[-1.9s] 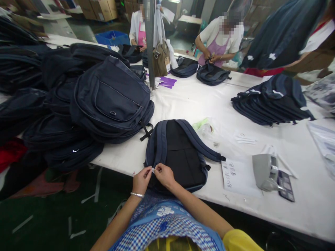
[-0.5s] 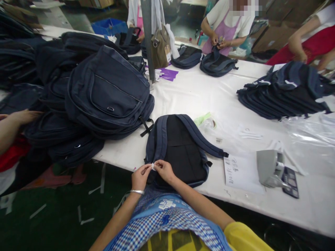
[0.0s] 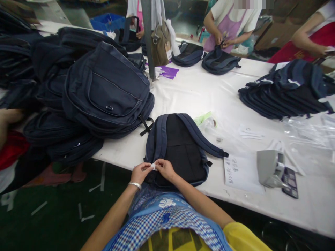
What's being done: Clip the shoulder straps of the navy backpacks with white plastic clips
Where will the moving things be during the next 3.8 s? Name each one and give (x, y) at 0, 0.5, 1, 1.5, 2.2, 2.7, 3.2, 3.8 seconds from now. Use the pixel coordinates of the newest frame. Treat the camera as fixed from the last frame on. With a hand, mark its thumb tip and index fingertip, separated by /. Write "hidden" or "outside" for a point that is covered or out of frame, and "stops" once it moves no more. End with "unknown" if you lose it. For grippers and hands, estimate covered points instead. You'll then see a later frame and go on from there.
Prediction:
navy backpack: (177, 149) (178, 149) (178, 149) (178, 149) (179, 148) (172, 153) (163, 151) (197, 150)
white plastic clip: (153, 166) (154, 164) (152, 165) (153, 166) (155, 166) (152, 166) (136, 154) (138, 155)
left hand: (153, 167)/(152, 166) (152, 164)/(152, 166) (149, 161)/(150, 162) (150, 162)/(150, 160) (156, 162)/(154, 161) (154, 163)/(153, 162) (135, 147)/(134, 142) (212, 152)/(210, 153)
right hand: (154, 166)/(154, 166) (154, 164)/(154, 167) (155, 166)/(155, 168) (159, 166)/(160, 171) (155, 172)/(163, 162) (156, 165)/(156, 166) (201, 158)/(200, 151) (239, 133)/(233, 137)

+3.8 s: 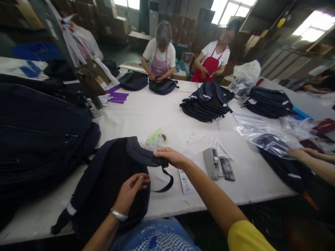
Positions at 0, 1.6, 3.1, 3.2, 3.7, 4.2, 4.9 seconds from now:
navy backpack: (113, 188) (102, 208) (106, 189) (106, 190) (107, 188) (111, 186) (112, 185)
left hand: (142, 178)/(146, 178) (129, 211)/(125, 222) (143, 193)/(138, 197) (141, 190)/(138, 191) (141, 184)/(140, 190) (135, 184)/(135, 184) (136, 188)/(137, 185)
right hand: (155, 155)/(155, 158) (120, 135)/(126, 136) (126, 149)/(127, 151) (126, 148)/(127, 151) (127, 150)/(129, 150) (143, 196)/(142, 195) (143, 199)/(143, 184)

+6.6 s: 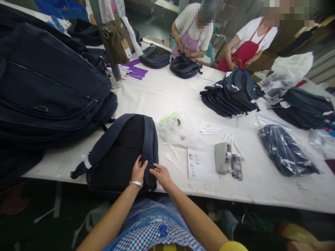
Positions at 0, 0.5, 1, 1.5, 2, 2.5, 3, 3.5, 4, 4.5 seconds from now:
navy backpack: (124, 153) (122, 156) (127, 158) (129, 158) (130, 158) stops
white plastic clip: (170, 159) (170, 159) (171, 163) (176, 168) (155, 170) (141, 165) (146, 175) (140, 181) (139, 182) (142, 178)
left hand: (147, 160)/(142, 155) (149, 160)/(147, 156) (146, 166)/(144, 165) (147, 167)/(145, 166) (147, 170)/(146, 165) (149, 170)/(147, 164) (147, 173)/(140, 167) (146, 176)/(142, 176) (144, 177)/(141, 176) (142, 179)/(141, 176)
right hand: (150, 170)/(149, 165) (151, 172)/(150, 168) (166, 164)/(166, 162) (170, 160)/(172, 161) (152, 165)/(153, 168) (152, 166)/(148, 167) (151, 173)/(155, 174) (151, 173)/(151, 170) (152, 174)/(150, 176) (146, 174)/(146, 174)

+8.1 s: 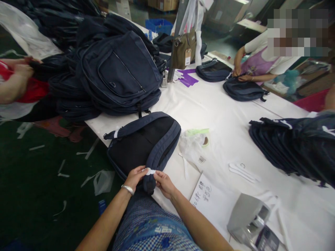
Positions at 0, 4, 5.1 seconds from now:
navy backpack: (144, 146) (212, 100) (212, 100)
navy backpack: (120, 71) (142, 134) (132, 131)
white plastic clip: (150, 172) (221, 108) (221, 108)
left hand: (150, 169)/(148, 168) (118, 100)/(127, 108) (107, 121)/(115, 122)
right hand: (154, 174)/(151, 175) (169, 160)/(170, 154) (127, 126)/(128, 126)

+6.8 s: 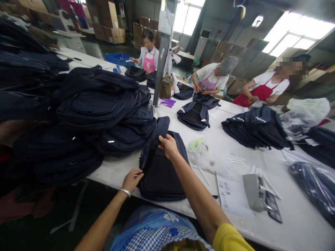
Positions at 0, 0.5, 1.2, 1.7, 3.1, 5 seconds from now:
navy backpack: (163, 166) (165, 165) (176, 164) (171, 163) (161, 155) (166, 162)
left hand: (144, 174)/(144, 173) (148, 159)/(148, 156) (156, 161)/(151, 152) (149, 160)/(149, 154) (145, 165)/(148, 164) (148, 167)/(149, 163)
right hand: (158, 136)/(160, 135) (161, 137)/(161, 137) (166, 136)/(164, 136) (163, 135)/(161, 134) (167, 139)/(166, 142) (142, 178)/(145, 176)

